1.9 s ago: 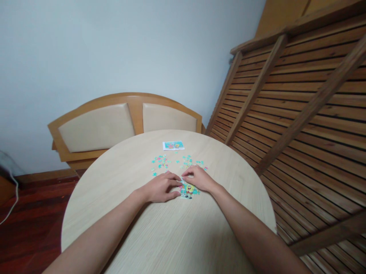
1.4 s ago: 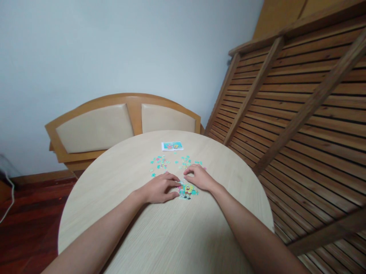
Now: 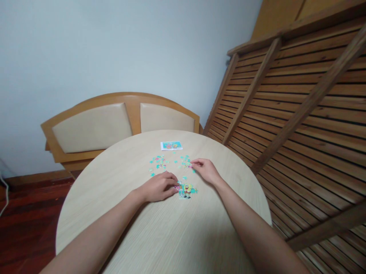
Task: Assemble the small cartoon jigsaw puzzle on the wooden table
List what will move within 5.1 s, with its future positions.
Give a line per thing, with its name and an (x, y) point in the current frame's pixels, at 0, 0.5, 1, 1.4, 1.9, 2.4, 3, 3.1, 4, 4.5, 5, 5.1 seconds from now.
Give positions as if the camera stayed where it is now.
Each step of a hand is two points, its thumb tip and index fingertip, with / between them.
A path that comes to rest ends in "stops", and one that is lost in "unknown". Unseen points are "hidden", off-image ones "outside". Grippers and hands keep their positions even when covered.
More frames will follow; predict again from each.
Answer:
pale teal puzzle piece: (192, 166) (185, 174) (182, 180) (180, 181) (180, 182) (186, 174) (184, 176) stops
right hand: (192, 165)/(190, 164) (185, 174)/(185, 172) (184, 180)/(180, 179) (184, 180)/(180, 179) (182, 181)/(180, 178) (187, 176)/(185, 173) (184, 175)/(183, 175) stops

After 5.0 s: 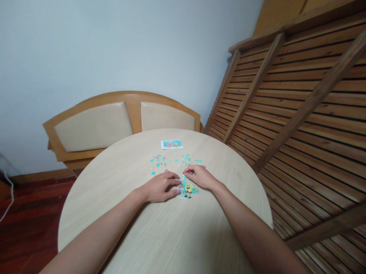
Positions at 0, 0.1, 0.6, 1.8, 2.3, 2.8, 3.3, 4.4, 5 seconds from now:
teal and white puzzle piece: hidden hidden hidden hidden hidden (165, 154) (168, 158) (183, 176) (183, 178)
left hand: (180, 192)/(184, 185) (180, 192)/(184, 185) (180, 191)/(184, 185) (162, 165)/(161, 160) (162, 159)/(163, 156) (163, 155)/(164, 155) (166, 158)/(168, 158) (184, 176)/(183, 178) (183, 175)/(183, 177)
right hand: (185, 175)/(182, 175) (185, 175)/(183, 175) (185, 177)/(184, 177) (206, 165)/(203, 164) (204, 167)/(204, 166) (202, 165)/(202, 165) (201, 167)/(200, 163) (185, 185)/(184, 176) (185, 185)/(184, 177)

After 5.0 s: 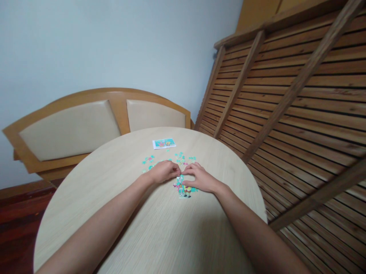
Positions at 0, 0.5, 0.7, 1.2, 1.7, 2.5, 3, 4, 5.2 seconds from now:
small turquoise puzzle piece: hidden hidden hidden hidden hidden (152, 159) (162, 162) (162, 166) (159, 168)
left hand: (179, 175)/(179, 177) (179, 175)/(180, 176) (178, 175)/(180, 175) (178, 175)/(180, 174) (172, 165)/(172, 165) (150, 159)/(153, 158) (161, 163)/(163, 162) (163, 165)/(163, 165) (149, 161)/(151, 161)
right hand: (182, 185)/(180, 176) (182, 185)/(181, 176) (182, 184)/(183, 176) (182, 185)/(184, 177) (182, 183)/(183, 175) (194, 167)/(193, 164) stops

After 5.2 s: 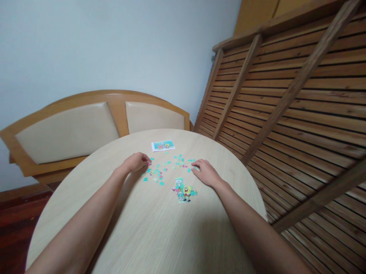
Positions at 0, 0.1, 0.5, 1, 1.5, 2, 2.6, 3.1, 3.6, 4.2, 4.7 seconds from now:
teal patterned puzzle piece: hidden hidden hidden hidden (161, 171) (162, 167) (171, 179) (173, 182) (172, 183) (173, 180) (172, 183)
left hand: (148, 164)/(149, 164) (148, 164)/(149, 162) (160, 176)/(161, 174) (159, 176)/(160, 174) (159, 176)/(159, 174) (161, 172)/(161, 174) (171, 181)/(171, 175) (176, 182)/(173, 177) (175, 183)/(175, 180) (171, 183)/(174, 179) (173, 188)/(174, 184)
right hand: (192, 168)/(191, 166) (193, 168)/(191, 165) (190, 170)/(188, 166) (193, 168)/(191, 165) (192, 169)/(190, 166) (185, 178)/(184, 172) (177, 187)/(174, 179) (177, 191)/(173, 184) (177, 191)/(174, 184) (177, 191)/(176, 185) (177, 191)/(176, 186)

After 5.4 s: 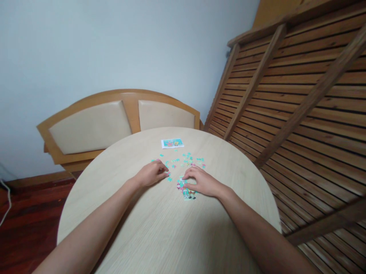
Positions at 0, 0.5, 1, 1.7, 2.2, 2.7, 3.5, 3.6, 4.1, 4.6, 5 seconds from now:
teal and pink puzzle piece: hidden hidden (161, 166) (173, 172) (174, 175) (177, 178) (177, 178) (177, 178) (178, 179) stops
left hand: (168, 174)/(168, 173) (168, 174)/(168, 174) (163, 169)/(163, 170) (175, 174)/(176, 175) (175, 176)/(177, 176) (177, 178)/(178, 177) (174, 178)/(178, 177) (174, 178)/(178, 177) (175, 178)/(178, 178) (175, 181)/(179, 182) (177, 183)/(179, 185)

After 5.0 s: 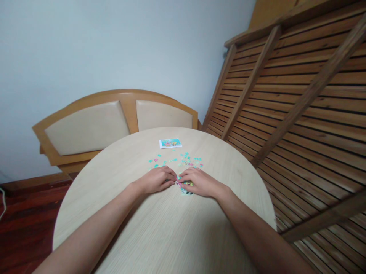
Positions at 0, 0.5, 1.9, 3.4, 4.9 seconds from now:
pink puzzle piece: hidden (191, 164) (191, 165) (181, 171) (179, 180)
left hand: (175, 183)/(177, 185) (168, 180)/(171, 177) (171, 181)/(174, 176) (182, 171)/(179, 171) (178, 184)/(179, 186)
right hand: (180, 186)/(176, 184) (203, 164)/(201, 164) (191, 166)/(192, 166) (179, 177)/(179, 169) (184, 190)/(181, 178)

